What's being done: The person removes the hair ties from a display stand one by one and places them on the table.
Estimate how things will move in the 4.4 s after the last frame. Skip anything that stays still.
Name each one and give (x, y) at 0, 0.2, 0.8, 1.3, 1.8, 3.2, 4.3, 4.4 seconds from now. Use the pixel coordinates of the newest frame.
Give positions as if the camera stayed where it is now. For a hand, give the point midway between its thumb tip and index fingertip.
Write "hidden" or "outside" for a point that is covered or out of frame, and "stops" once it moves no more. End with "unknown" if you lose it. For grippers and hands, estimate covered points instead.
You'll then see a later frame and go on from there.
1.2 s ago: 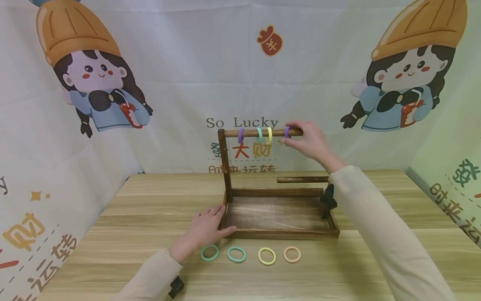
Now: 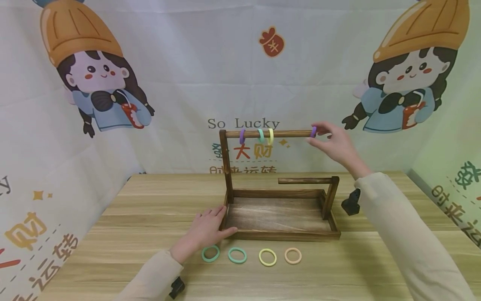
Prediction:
purple hair tie: (313, 132) (317, 133) (324, 139) (325, 148) (325, 157) (326, 177) (326, 199) (326, 201)
right hand: (298, 134) (301, 135) (308, 140) (309, 148) (310, 157) (311, 175) (312, 197) (311, 198)

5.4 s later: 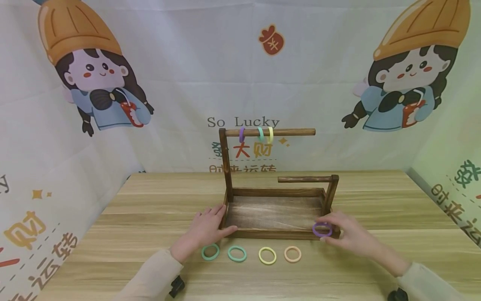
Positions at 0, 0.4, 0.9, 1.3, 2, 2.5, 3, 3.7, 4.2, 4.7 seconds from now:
purple hair tie: (322, 229) (322, 235) (322, 244) (323, 250) stops
right hand: (308, 225) (307, 231) (306, 239) (306, 245) (307, 241) (310, 218) (311, 190) (309, 164) (310, 143) (301, 130)

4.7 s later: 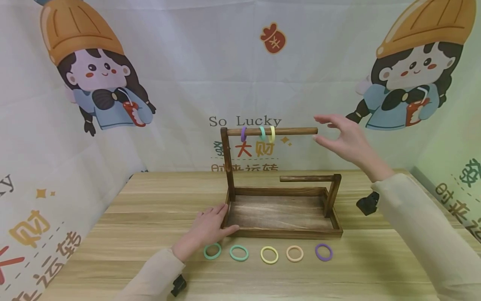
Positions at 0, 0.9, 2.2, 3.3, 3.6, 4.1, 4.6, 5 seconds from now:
yellow hair tie: (273, 134) (273, 134) (273, 134) (284, 133) (291, 132) (300, 132) (307, 132) (311, 131)
right hand: (303, 129) (274, 130) (263, 134) (272, 136) (279, 136) (287, 136) (295, 136) (297, 136)

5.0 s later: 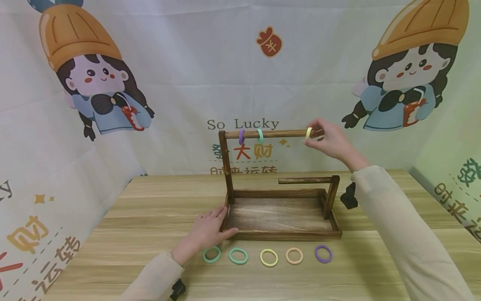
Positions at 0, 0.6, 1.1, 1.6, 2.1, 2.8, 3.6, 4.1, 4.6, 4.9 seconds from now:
yellow hair tie: (308, 133) (310, 133) (316, 132) (319, 133) (323, 136) (327, 150) (326, 176) (326, 188) (327, 198) (329, 205)
right hand: (295, 137) (297, 137) (300, 134) (304, 134) (308, 137) (311, 151) (311, 176) (312, 187) (312, 197) (313, 202)

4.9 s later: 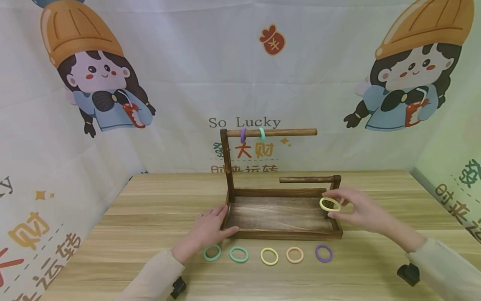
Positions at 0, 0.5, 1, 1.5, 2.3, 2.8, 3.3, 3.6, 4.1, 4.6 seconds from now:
yellow hair tie: (330, 204) (333, 214) (337, 222) (340, 228) (349, 236) (351, 241) (352, 245) stops
right hand: (314, 202) (318, 211) (321, 218) (324, 224) (332, 230) (334, 235) (333, 233) (332, 234) (334, 223) (337, 188)

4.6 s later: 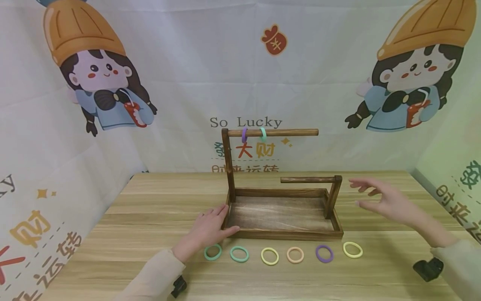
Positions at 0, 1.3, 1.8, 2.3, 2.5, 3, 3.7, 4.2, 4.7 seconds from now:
mint green hair tie: (264, 134) (264, 134) (264, 134) (264, 134) (264, 134) (264, 134) (264, 134) (269, 134) (280, 133)
right hand: (338, 188) (313, 137) (297, 131) (277, 131) (270, 132) (261, 134) (255, 136) (258, 136) (268, 136)

